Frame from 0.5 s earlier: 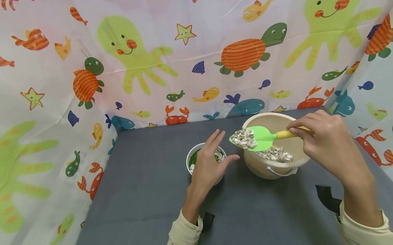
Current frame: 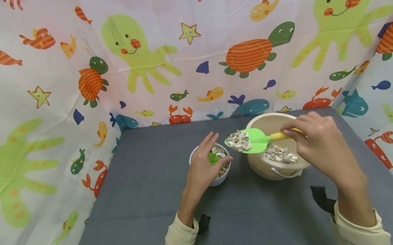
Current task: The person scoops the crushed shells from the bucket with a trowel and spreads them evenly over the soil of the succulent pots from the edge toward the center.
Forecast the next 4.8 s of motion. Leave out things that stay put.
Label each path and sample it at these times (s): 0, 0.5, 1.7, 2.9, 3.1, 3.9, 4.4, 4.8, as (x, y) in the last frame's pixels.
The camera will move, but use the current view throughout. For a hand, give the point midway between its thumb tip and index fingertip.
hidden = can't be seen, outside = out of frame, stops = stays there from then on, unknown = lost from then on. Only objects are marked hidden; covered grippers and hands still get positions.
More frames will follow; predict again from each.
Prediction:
green trowel with yellow handle: (265, 140) (255, 142) (218, 154) (223, 140) (230, 139) (302, 135) (295, 137) (288, 142)
left hand: (226, 145) (214, 149) (202, 160) (202, 160) (203, 160) (201, 167) (210, 164) (259, 150)
right hand: (283, 134) (271, 137) (227, 148) (234, 134) (244, 133) (321, 131) (305, 136) (297, 140)

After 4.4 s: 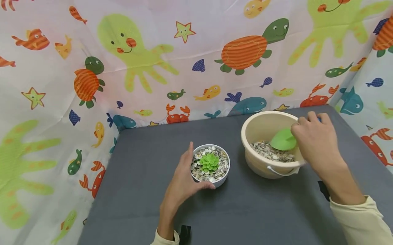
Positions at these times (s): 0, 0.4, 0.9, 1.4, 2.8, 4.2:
green trowel with yellow handle: (290, 135) (283, 141) (275, 138) (277, 143) (291, 137) (227, 152)
left hand: (206, 163) (254, 149) (265, 151) (264, 152) (246, 148) (202, 163)
right hand: (300, 135) (292, 139) (283, 135) (288, 139) (311, 134) (241, 145)

